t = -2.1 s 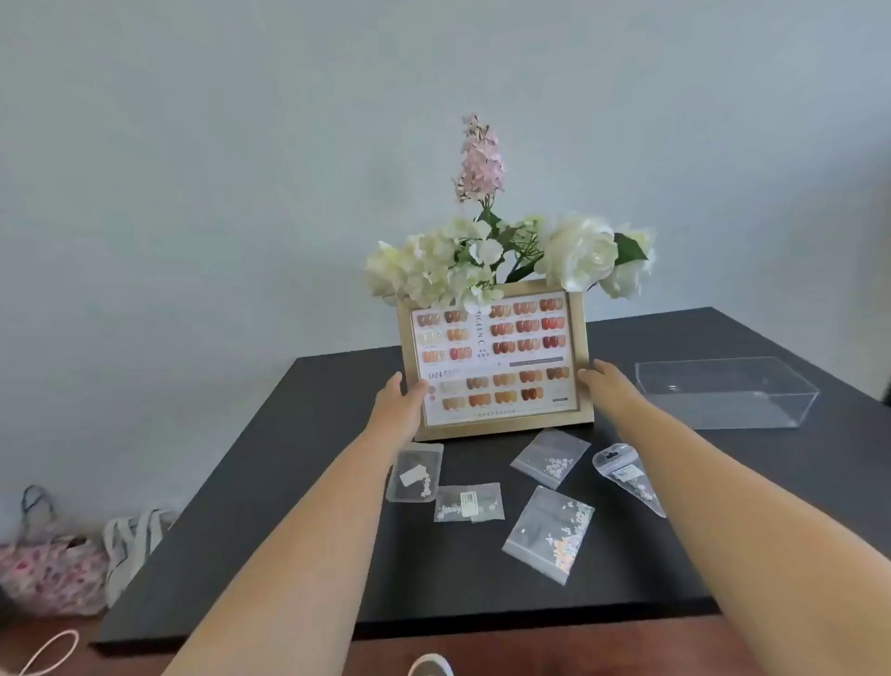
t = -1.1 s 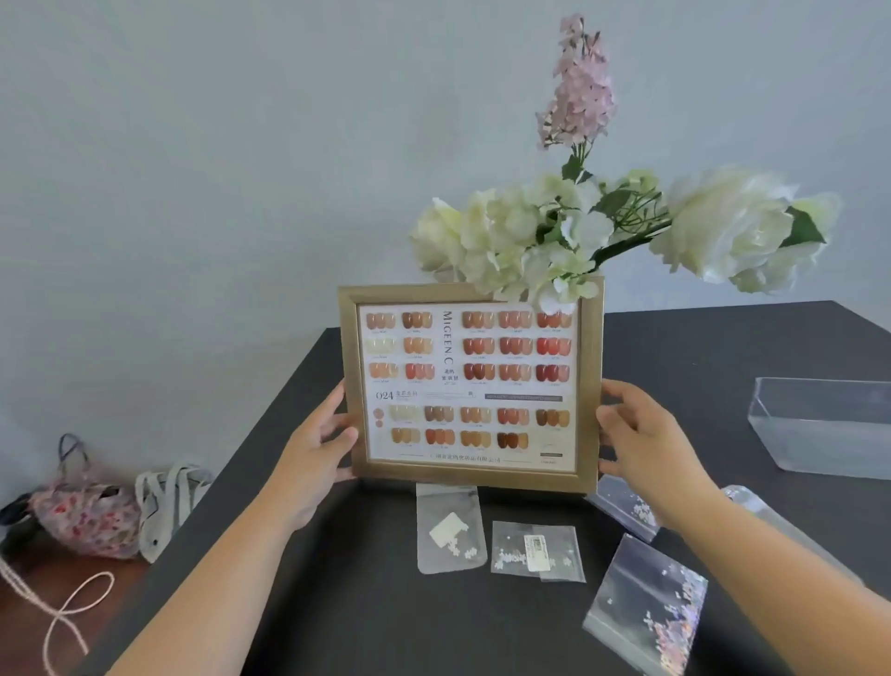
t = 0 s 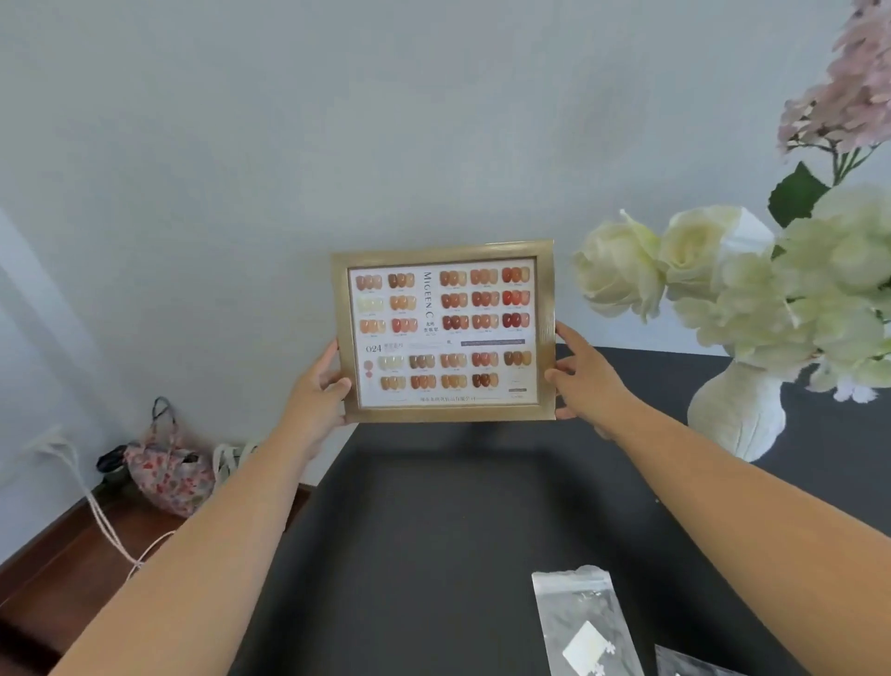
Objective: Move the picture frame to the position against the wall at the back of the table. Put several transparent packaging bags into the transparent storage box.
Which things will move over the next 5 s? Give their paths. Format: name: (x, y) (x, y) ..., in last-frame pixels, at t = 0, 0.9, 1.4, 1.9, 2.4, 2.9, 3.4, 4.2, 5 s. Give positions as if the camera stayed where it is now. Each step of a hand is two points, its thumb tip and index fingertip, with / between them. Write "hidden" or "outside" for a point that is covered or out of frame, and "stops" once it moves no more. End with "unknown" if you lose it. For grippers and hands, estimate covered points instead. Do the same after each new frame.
gold picture frame with nail color chart: (445, 333) (497, 292) (500, 308) (495, 313) stops
clear rounded pouch with white charms: (585, 630) (585, 630) (585, 630) (585, 630) (585, 630) (588, 630) (677, 586) outside outside
small clear bag with barcode label: (689, 665) (689, 665) (689, 665) (689, 665) (689, 665) outside outside outside outside
left hand: (353, 376)/(342, 331) (411, 317)/(400, 287) (417, 350)/(411, 319) (448, 392)/(435, 360) (573, 535)/(558, 537) outside/(590, 609) (684, 618)/(637, 512) outside outside
right hand: (546, 373)/(547, 321) (575, 334)/(577, 324) (579, 363)/(598, 329) (593, 393)/(586, 366) (625, 481)/(608, 466) outside/(666, 614) outside outside outside

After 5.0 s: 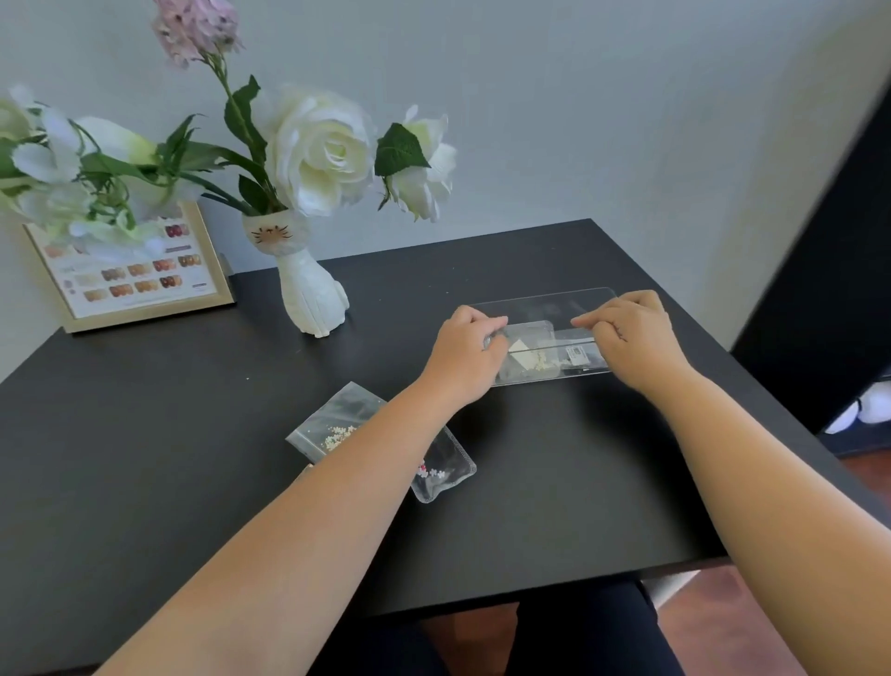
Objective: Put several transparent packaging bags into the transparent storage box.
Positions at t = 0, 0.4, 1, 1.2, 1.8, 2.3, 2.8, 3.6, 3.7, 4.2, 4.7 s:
clear rounded pouch with white charms: (525, 351) (508, 358) (508, 358) (508, 358) hidden hidden hidden hidden hidden hidden hidden
small clear zip bag with pale sequins: (336, 424) (340, 421) (346, 416) (359, 404) (523, 322) hidden hidden hidden hidden hidden hidden
clear hang-tab pouch with colorful charms: (441, 467) (441, 467) (418, 446) (431, 409) (567, 354) hidden hidden hidden hidden hidden hidden
clear zip bag with iridescent glitter: (325, 520) (325, 520) (325, 520) (325, 520) (325, 520) (325, 520) (280, 535) (452, 335) (479, 310) (533, 348) (533, 348)
left hand: (497, 333)/(503, 318) (434, 315)/(452, 306) (365, 435)/(342, 408) (348, 395)/(364, 391) (486, 313)/(534, 270) (491, 317)/(497, 297) (304, 570)/(319, 467) (464, 320)/(455, 290) (491, 297)/(470, 282) (517, 327)/(513, 338) (536, 358)/(531, 314)
right hand: (609, 317)/(572, 323) (564, 341)/(538, 346) (425, 463)/(421, 402) (463, 393)/(430, 373) (596, 317)/(561, 323) (602, 324)/(578, 303) (572, 348)/(552, 341) (574, 354)/(557, 337) (574, 355)/(566, 319) (583, 357)/(572, 324) (599, 348)/(588, 330)

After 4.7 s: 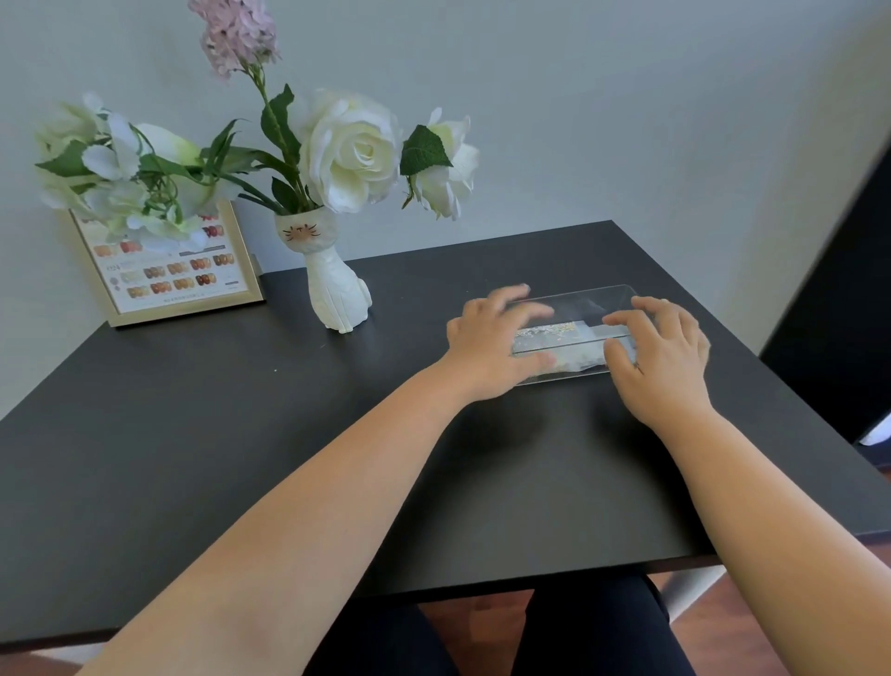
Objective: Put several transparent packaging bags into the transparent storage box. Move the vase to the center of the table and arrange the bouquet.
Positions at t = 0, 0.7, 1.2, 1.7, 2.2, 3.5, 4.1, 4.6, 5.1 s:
white cat-shaped vase: (333, 277) (333, 277) (333, 277) (333, 271) (344, 253) (315, 236) stops
bouquet of white and pink flowers: (267, 153) (267, 153) (267, 153) (293, 149) (307, 139) (258, 107) (270, 125) (281, 132) (287, 124)
left hand: (553, 351)/(550, 309) (460, 334)/(442, 299) (305, 329)/(301, 322) (333, 296)/(315, 264) (342, 278)/(326, 249) (228, 156)/(162, 87) (265, 147)/(263, 158) (208, 156)/(179, 128) (207, 131)/(183, 102)
right hand: (617, 342)/(607, 325) (567, 349)/(552, 328) (377, 323)/(370, 299) (356, 318)/(364, 274) (364, 304)/(372, 258) (320, 148)/(328, 87) (316, 143)/(310, 140) (392, 154)/(434, 103) (317, 28)/(332, 0)

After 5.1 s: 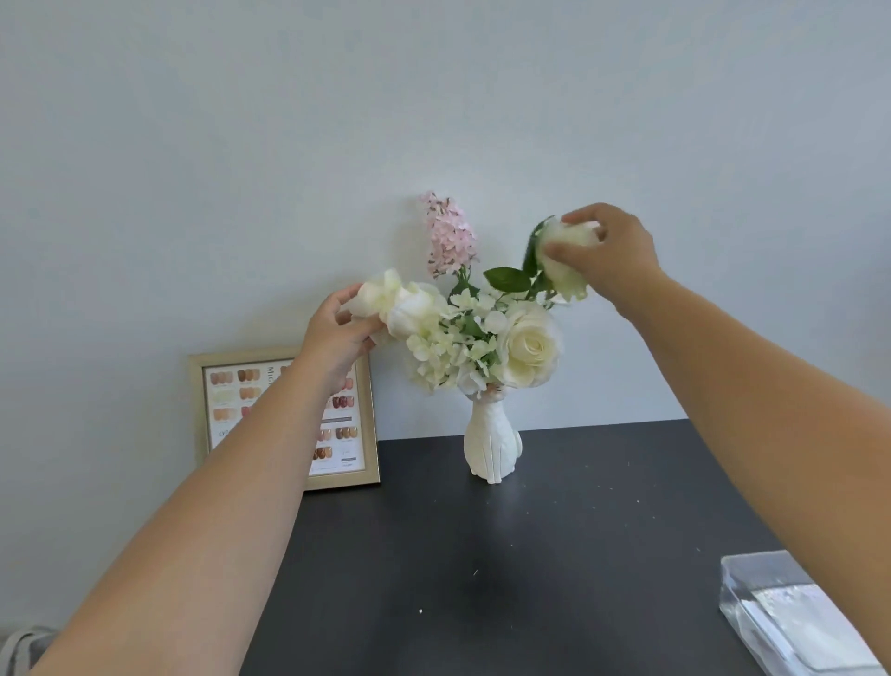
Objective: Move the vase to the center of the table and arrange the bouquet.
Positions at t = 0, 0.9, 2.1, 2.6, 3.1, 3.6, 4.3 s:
bouquet of white and pink flowers: (480, 318) (490, 332) (489, 324) (491, 325) (498, 327) (494, 329) (492, 319)
left hand: (388, 316)/(366, 287) (452, 311)/(445, 314) (420, 300)/(416, 306) (425, 291)/(415, 286) (447, 295)/(431, 284) (440, 308)/(422, 285) (477, 326)/(467, 328)
right hand: (546, 242)/(562, 220) (511, 303)/(525, 311) (522, 264)/(526, 288) (530, 249)/(519, 284) (528, 260)/(523, 292) (467, 295)/(491, 293) (486, 231)/(485, 236)

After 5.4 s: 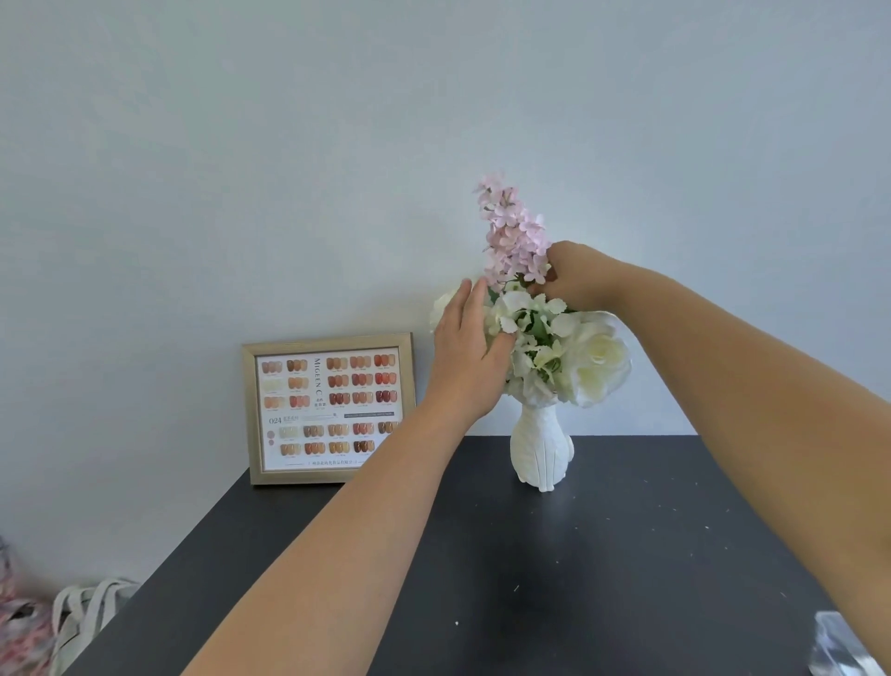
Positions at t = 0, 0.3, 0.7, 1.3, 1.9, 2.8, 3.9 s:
bouquet of white and pink flowers: (537, 332) (538, 330) (532, 325) (538, 325) (541, 322) (536, 312) (522, 320)
left hand: (505, 326)/(481, 275) (487, 313)/(455, 270) (427, 309)/(438, 320) (467, 290)/(477, 303) (533, 374)/(536, 324) (552, 367)/(564, 297) (509, 439)/(507, 436)
right hand: (532, 291)/(549, 284) (546, 300)/(554, 302) (590, 275)/(596, 271) (577, 304)/(577, 307) (612, 311)/(612, 308) (621, 300)/(616, 295) (549, 461)/(556, 433)

